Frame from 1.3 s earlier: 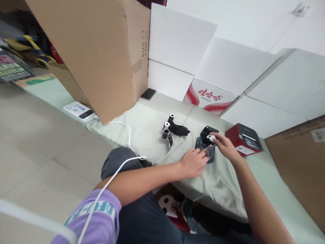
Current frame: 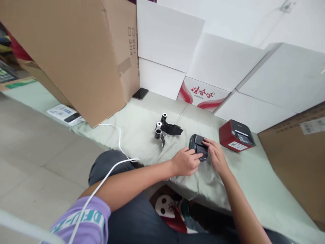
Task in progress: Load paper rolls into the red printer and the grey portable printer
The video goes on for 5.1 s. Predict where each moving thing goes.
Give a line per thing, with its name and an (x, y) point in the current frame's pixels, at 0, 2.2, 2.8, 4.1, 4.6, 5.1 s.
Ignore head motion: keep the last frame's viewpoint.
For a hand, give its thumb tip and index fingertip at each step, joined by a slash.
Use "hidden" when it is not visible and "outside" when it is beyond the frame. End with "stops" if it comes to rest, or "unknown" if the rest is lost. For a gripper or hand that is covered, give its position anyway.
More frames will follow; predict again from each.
red printer: (236, 136) (236, 136) (237, 136) (198, 143) (194, 144) (197, 141)
grey portable printer: (199, 147) (243, 163) (243, 166) stops
left hand: (199, 166)/(200, 162) (188, 154)/(195, 146) (231, 134)/(228, 131) (188, 141)/(191, 133) (185, 141)/(187, 135) (190, 137)/(191, 130)
right hand: (210, 147)/(202, 142) (233, 166)/(266, 166) (254, 139)/(246, 141) (216, 155)/(208, 150) (213, 156)/(206, 148) (213, 156)/(206, 147)

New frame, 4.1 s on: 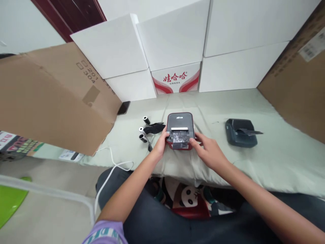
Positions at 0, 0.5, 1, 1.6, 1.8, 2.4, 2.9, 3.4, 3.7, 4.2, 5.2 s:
black paper roll with white end: hidden hidden hidden (181, 125) (178, 124) (133, 110) (135, 120) (133, 123) stops
black paper roll with wide tail: (142, 130) (142, 130) (142, 130) (142, 130) (142, 130) (142, 130) (142, 130) (143, 129) (143, 125) (152, 116) (177, 111)
left hand: (168, 134)/(172, 124) (167, 135)/(170, 127) (167, 129)/(168, 122) (180, 129)/(184, 129) (177, 125)/(183, 120) (135, 110)/(131, 108) (138, 122)/(130, 119) (145, 132)/(145, 128) (142, 128)/(147, 125) (148, 122)/(156, 117) (180, 113)/(179, 110)
right hand: (190, 139)/(187, 135) (195, 139)/(191, 132) (195, 139)/(190, 132) (195, 138)/(190, 132) (195, 138)/(190, 132) (194, 137)/(190, 133) (193, 138)/(190, 133) (193, 138)/(190, 133) (193, 138)/(190, 134) (196, 132)/(192, 129) (188, 123)/(191, 108)

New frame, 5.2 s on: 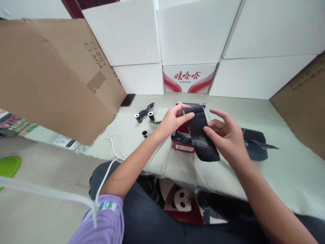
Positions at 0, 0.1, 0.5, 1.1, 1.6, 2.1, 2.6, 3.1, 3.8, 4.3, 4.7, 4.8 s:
red printer: (184, 138) (184, 138) (184, 138) (184, 138) (184, 138) (184, 138) (188, 131) (187, 129) (187, 133) (188, 133) (202, 130) (212, 122)
black paper roll with wide tail: (193, 112) (191, 112) (187, 123) (188, 126) (187, 130) hidden hidden hidden hidden hidden hidden hidden
left hand: (195, 115)/(193, 111) (191, 115)/(189, 111) (185, 125)/(185, 120) (186, 128)/(188, 124) (185, 125)/(185, 129) (197, 144)/(199, 133) (185, 145)/(188, 145) (191, 148)/(192, 147) (177, 129)/(176, 122) (182, 153)/(183, 121) (199, 149)/(193, 118) (209, 141)/(201, 111)
right hand: (205, 127)/(208, 111) (202, 129)/(206, 112) (202, 127)/(206, 117) (204, 128)/(206, 123) (205, 128)/(207, 124) (210, 118)/(208, 110) (205, 109)/(200, 108) (198, 129)/(195, 109) (197, 129)/(197, 110) (197, 134)/(200, 122) (208, 146)/(212, 122) (221, 138)/(223, 113)

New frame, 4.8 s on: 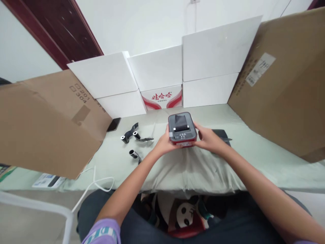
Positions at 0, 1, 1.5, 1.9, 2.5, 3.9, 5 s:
red printer: (182, 129) (198, 117) stops
grey portable printer: (221, 137) (221, 137) (205, 142) (176, 150) (173, 151) (173, 151) (173, 148)
left hand: (184, 146)/(174, 122) (200, 129)/(186, 116) (207, 157)/(199, 136) (176, 166)/(170, 145) (164, 149)/(165, 152) stops
right hand: (191, 141)/(188, 121) (218, 122)/(217, 123) (210, 134)/(212, 144) (182, 147)/(186, 154) (181, 151)/(178, 149) (179, 152)/(182, 158) (180, 140)/(177, 132)

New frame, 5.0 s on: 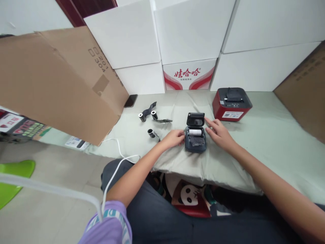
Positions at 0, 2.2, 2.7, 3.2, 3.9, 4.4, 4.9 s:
grey portable printer: (196, 136) hidden hidden (197, 128) (196, 137) stops
white paper roll with dark tail: (195, 132) (147, 121) (149, 123) stops
thin black paper roll: (151, 134) (151, 134) (151, 134) (152, 126) (197, 127) (197, 130) (194, 132)
right hand: (206, 128)/(203, 119) (147, 120)/(148, 121) (148, 121)/(148, 119) (152, 128)/(154, 124) (198, 129)/(197, 125) (196, 131)/(194, 129) (197, 131)/(195, 131)

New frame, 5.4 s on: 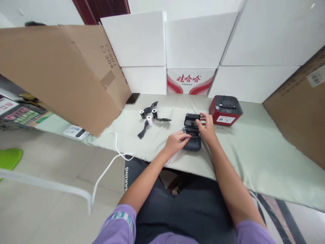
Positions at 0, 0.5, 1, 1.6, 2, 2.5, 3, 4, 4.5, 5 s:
red printer: (225, 110) (225, 110) (225, 110) (225, 110) (225, 110) (225, 110) (219, 108) (186, 127) stops
grey portable printer: (192, 135) (191, 140) (191, 140) (190, 138) (229, 135) (241, 140) stops
left hand: (189, 139)/(191, 138) (182, 130)/(185, 129) (187, 135)/(188, 123) (186, 132)/(186, 124) (185, 132)/(186, 126) (203, 120)/(202, 115) (215, 106)/(215, 101) (175, 127)/(176, 118) (175, 123)/(176, 116) (181, 123)/(186, 124)
right hand: (197, 120)/(198, 115) (195, 128)/(201, 127) (193, 135)/(191, 126) (181, 145)/(203, 132) (217, 143)/(247, 129) (249, 118)/(259, 114) unknown

